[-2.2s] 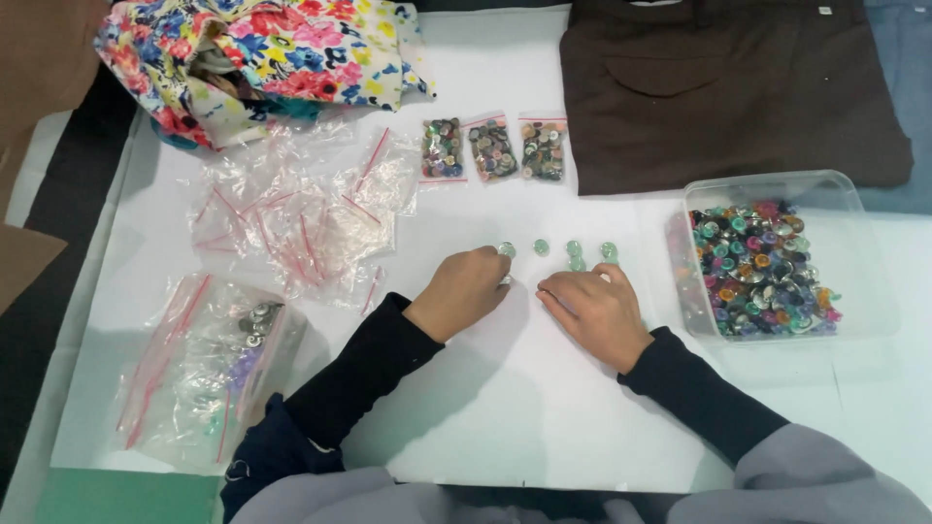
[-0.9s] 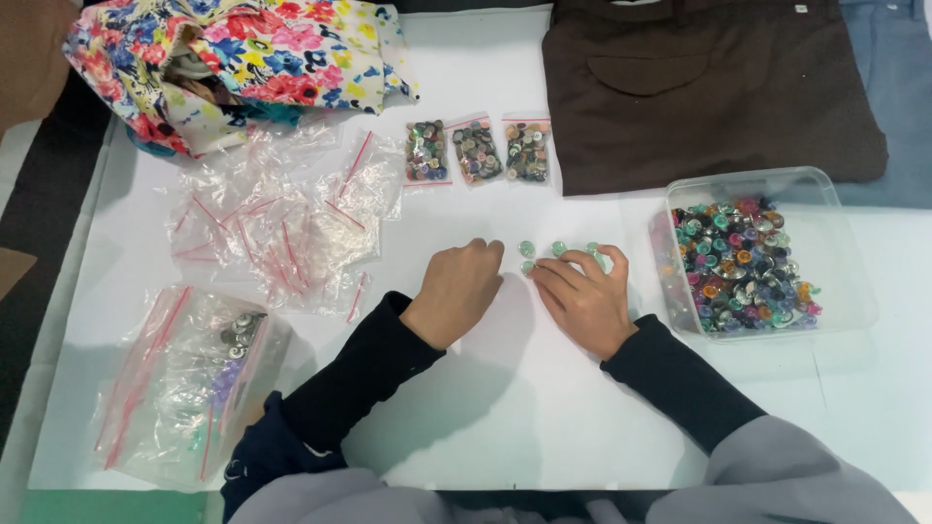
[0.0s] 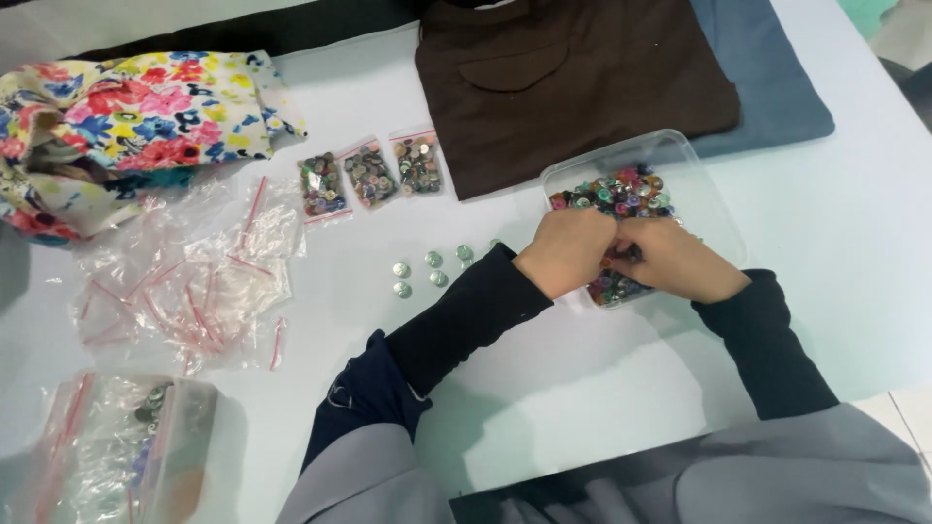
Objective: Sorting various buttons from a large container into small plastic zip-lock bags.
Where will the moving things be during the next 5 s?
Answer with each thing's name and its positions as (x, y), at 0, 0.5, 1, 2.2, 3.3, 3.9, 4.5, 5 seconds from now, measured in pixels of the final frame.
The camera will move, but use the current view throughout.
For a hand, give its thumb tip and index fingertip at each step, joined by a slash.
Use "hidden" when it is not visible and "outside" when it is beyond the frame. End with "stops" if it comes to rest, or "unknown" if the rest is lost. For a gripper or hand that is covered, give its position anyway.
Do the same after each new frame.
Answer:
pale green round button: hidden hidden hidden (628, 214) (357, 265) (366, 285) (361, 284) (356, 284)
left hand: (593, 255)/(592, 250) (583, 234)/(577, 236) (592, 212)/(592, 212) (605, 213)/(608, 207) (375, 288)/(374, 284) (377, 307)/(376, 296) (347, 327)/(340, 317) (284, 361)/(270, 348)
right hand: (608, 267)/(606, 251) (623, 237)/(618, 221) (628, 268)/(623, 246) (629, 224)/(629, 209) (371, 264)/(368, 260) (385, 289)/(380, 287) (342, 315)/(331, 308) (290, 347)/(276, 332)

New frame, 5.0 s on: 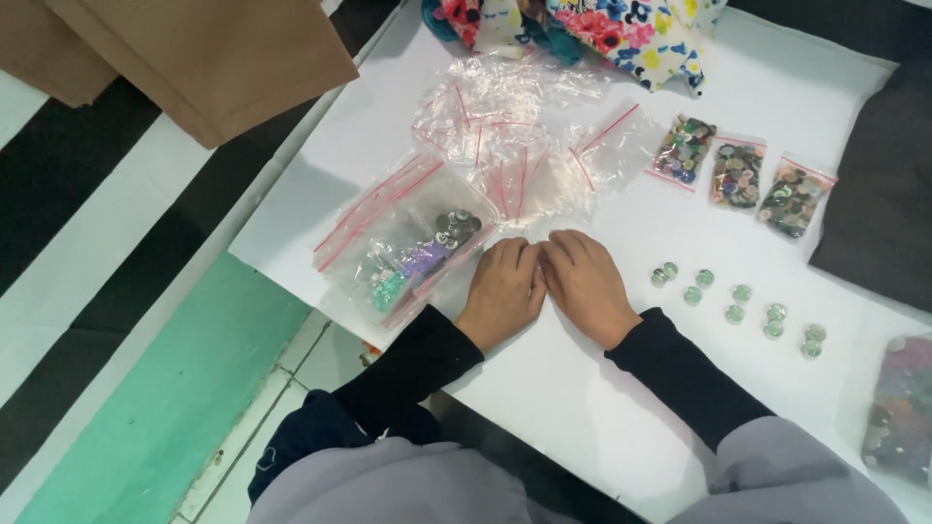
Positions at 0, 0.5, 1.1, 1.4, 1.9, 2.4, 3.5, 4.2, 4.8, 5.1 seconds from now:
small clear zip-lock bag with red seal: (527, 237) (586, 274) (704, 303) (691, 306) (692, 308) (693, 309) (694, 305) (685, 282) (622, 223) (658, 265)
pale green round button: (658, 277) (658, 277) hidden hidden hidden hidden hidden hidden (633, 281) (714, 283)
left hand: (538, 273)/(537, 254) (584, 286)/(589, 270) (718, 325)/(725, 288) (666, 221)/(697, 271) (708, 289)/(728, 288) (716, 298)/(725, 294) (730, 294)/(741, 296) (712, 278)/(714, 282) (628, 174)/(673, 201) (674, 223)/(701, 258)
right hand: (545, 265)/(542, 243) (598, 270)/(592, 255) (730, 295)/(731, 293) (724, 299)/(721, 296) (719, 301)/(710, 294) (735, 300)/(733, 279) (703, 304)/(701, 301) (717, 321)/(702, 301) (656, 300)/(649, 286) (757, 287)/(754, 272)

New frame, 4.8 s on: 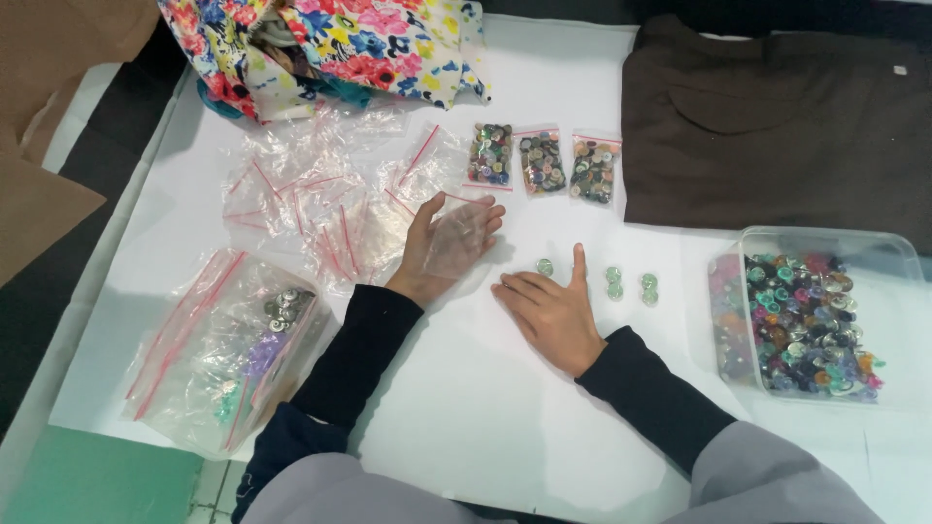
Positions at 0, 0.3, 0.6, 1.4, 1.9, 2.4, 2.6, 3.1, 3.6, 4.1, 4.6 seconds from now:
small clear zip-lock bag with red seal: (456, 237) (496, 266) (504, 280) (497, 264) (505, 291) (533, 322) (498, 263) (489, 248) (495, 248) (538, 294) (523, 261)
pale green round button: (545, 266) (545, 266) (545, 266) (545, 266) (545, 266) (545, 266) (545, 266) (562, 269) (581, 273) (600, 276) hidden
pale green round button: (505, 278) (568, 257) (536, 256) hidden hidden hidden hidden hidden hidden hidden hidden
pale green round button: hidden hidden (579, 292) (570, 299) (567, 315) (573, 310) hidden hidden hidden hidden hidden
left hand: (440, 193)/(493, 202) (490, 226)/(532, 245) (522, 252)/(548, 265) (497, 226)/(537, 247) (512, 261)/(542, 289) (545, 294)/(563, 317) (480, 216)/(535, 241) (469, 202)/(526, 207) (477, 198)/(532, 208) (554, 261)/(579, 294) (520, 216)/(561, 234)
right hand: (506, 298)/(494, 289) (571, 260)/(564, 249) (551, 266)/(546, 261) (573, 314)/(574, 299) (571, 317)/(569, 313) (589, 324)/(571, 317) (569, 301)/(569, 270) (538, 306)/(524, 289) (536, 312)/(523, 304) (598, 284)/(613, 277) (590, 289)/(574, 278)

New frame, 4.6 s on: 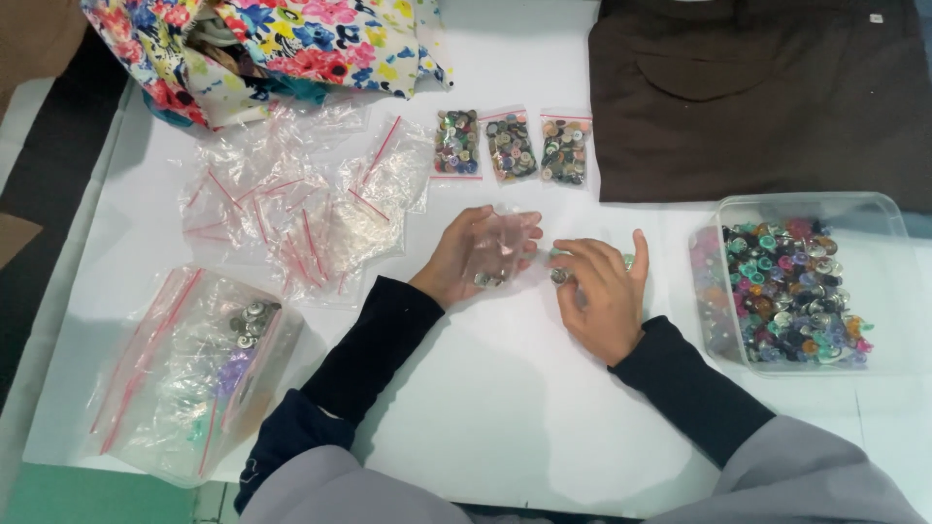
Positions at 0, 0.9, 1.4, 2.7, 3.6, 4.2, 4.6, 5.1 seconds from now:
small clear zip-lock bag with red seal: (497, 250) (522, 276) (520, 266) (558, 272) (566, 288) (571, 296) (573, 291) (568, 269)
pale green round button: (556, 255) (577, 259) hidden hidden hidden hidden hidden hidden
pale green round button: (629, 261) hidden hidden hidden (636, 266) (620, 273) (610, 277) hidden
left hand: (489, 204)/(534, 219) (537, 252)/(560, 267) (536, 220)/(557, 251) (565, 229)/(599, 258) (592, 258)/(608, 286) (598, 272)/(612, 299) (594, 264)/(610, 292) (570, 230)/(592, 256)
right hand: (568, 274)/(550, 264) (582, 269)/(588, 263) (584, 277)/(576, 255) (640, 276)/(632, 256) (640, 277)/(650, 269) (622, 298)/(620, 275) (621, 291)/(643, 273) (595, 295)/(624, 244)

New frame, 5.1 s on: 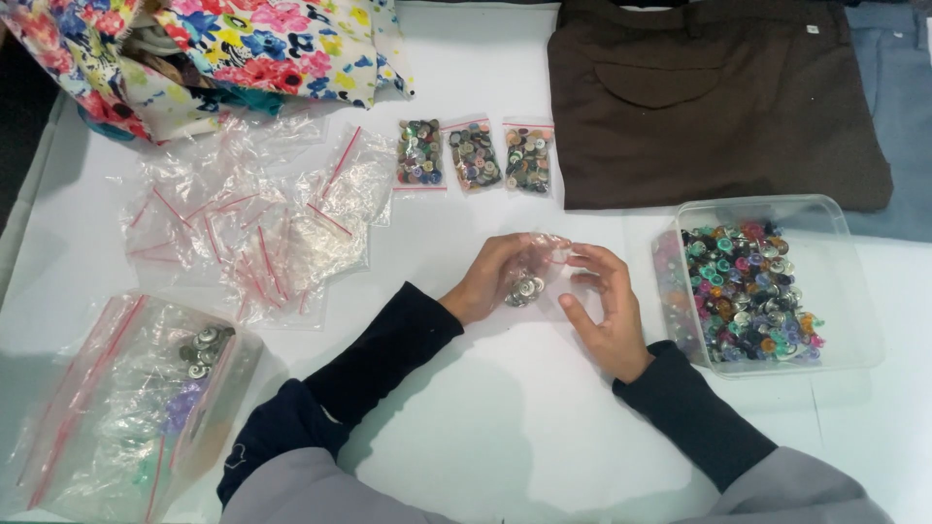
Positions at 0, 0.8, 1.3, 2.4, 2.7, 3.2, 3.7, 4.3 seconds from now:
small clear zip-lock bag with red seal: (534, 271) (585, 253) (583, 262) (582, 235) (585, 230) (581, 228) (583, 248) (576, 274)
left hand: (535, 232)/(557, 257) (568, 278)/(569, 262) (578, 297)/(572, 268) (563, 266)/(565, 249) (566, 265)/(567, 252) (568, 265)/(563, 253) (573, 269)/(568, 263) (570, 261)/(566, 261)
right hand: (562, 296)/(588, 244) (598, 263)/(593, 246) (583, 269)/(580, 266) (579, 270)/(581, 242) (586, 264)/(585, 244) (592, 260)/(585, 243) (589, 254)/(582, 256) (583, 271)/(576, 259)

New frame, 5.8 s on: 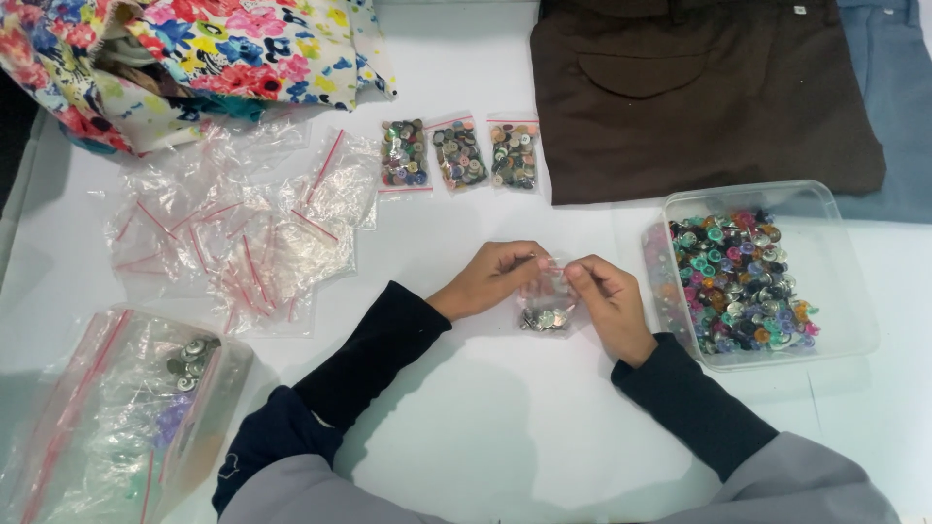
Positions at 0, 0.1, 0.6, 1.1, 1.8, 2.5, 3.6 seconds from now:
small clear zip-lock bag with red seal: (549, 297) (547, 300) (539, 269) (576, 236) (495, 262) (40, 345) (116, 350)
left hand: (547, 260)/(552, 277) (553, 264)/(559, 276) (531, 228)/(538, 253) (551, 255)/(553, 251) (487, 294)/(477, 270) (50, 393)/(20, 383) (147, 368)/(99, 348)
right hand: (573, 264)/(561, 281) (569, 264)/(559, 283) (543, 288)/(544, 277) (582, 254)/(580, 251) (494, 278)/(495, 270) (99, 334)/(68, 299) (171, 316)/(150, 339)

